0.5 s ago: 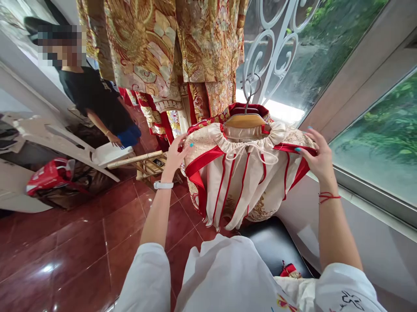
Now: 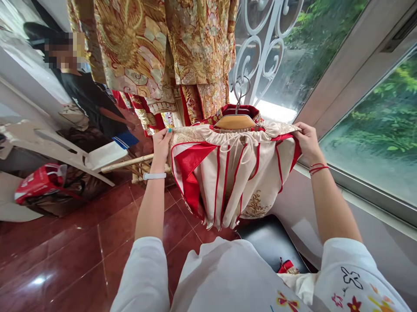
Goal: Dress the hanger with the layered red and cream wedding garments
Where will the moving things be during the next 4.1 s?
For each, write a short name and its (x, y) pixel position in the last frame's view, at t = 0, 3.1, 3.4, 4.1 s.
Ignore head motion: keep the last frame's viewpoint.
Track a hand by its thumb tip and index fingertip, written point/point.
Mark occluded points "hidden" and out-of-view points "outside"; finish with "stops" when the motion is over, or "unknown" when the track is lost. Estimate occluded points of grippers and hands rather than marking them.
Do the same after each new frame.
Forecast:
gold embroidered cream jacket: (295, 277) (258, 237) (227, 235) (218, 217)
left hand: (174, 129)/(173, 138) (233, 225)/(227, 198) unknown

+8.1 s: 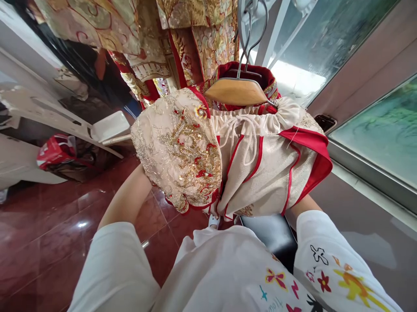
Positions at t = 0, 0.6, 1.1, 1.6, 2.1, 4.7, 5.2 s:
cream skirt with red trim: (267, 165) (267, 165) (267, 165) (267, 165) (267, 165) (250, 185) (238, 188)
gold embroidered cream jacket: hidden hidden hidden (201, 145) (202, 143) (239, 122) (241, 128)

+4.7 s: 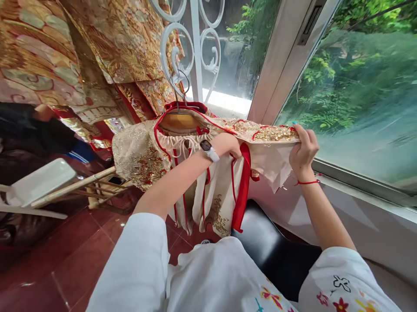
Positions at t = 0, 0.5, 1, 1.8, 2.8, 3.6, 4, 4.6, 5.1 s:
cream skirt with red trim: (212, 191) (196, 185) (184, 181) stops
gold embroidered cream jacket: (195, 143) (198, 147) (185, 154) (191, 158) (200, 154) (200, 163) stops
right hand: (299, 140)/(292, 127) (283, 181)/(277, 169) (227, 185)/(229, 176) (195, 172)/(200, 179) (241, 190)/(243, 185) (208, 211)/(205, 214) (210, 211)/(209, 213) (197, 207)/(206, 212) (209, 207)/(215, 213)

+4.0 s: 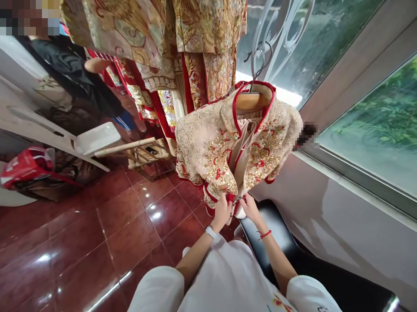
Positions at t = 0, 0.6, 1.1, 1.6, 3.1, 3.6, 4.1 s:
left hand: (228, 204)/(229, 196) (219, 202)/(217, 195) (217, 203)/(219, 204) (244, 211)/(234, 210) (212, 197)/(212, 199) (220, 197)/(217, 198) unknown
right hand: (240, 199)/(238, 200) (231, 191)/(236, 198) (241, 194)/(245, 202) (249, 201)/(250, 210) (237, 204)/(237, 205) (238, 204)/(239, 205) (240, 203)/(240, 205)

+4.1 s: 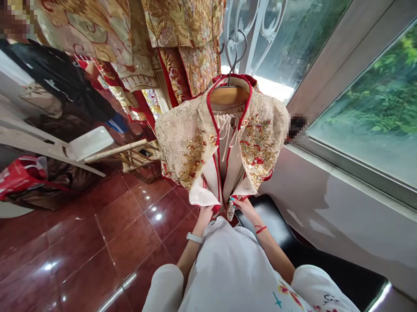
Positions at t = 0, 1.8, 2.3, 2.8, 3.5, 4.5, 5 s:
right hand: (231, 199)/(233, 201) (226, 199)/(227, 202) (226, 198)/(226, 200) (225, 198)/(227, 200) (230, 202)/(233, 207) (223, 196)/(227, 199) (224, 197)/(230, 202)

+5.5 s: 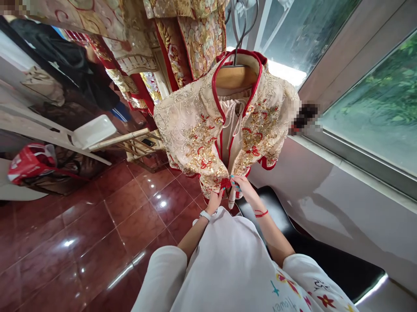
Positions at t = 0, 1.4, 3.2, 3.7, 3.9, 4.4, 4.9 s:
left hand: (226, 187)/(224, 190) (228, 170)/(225, 171) unknown

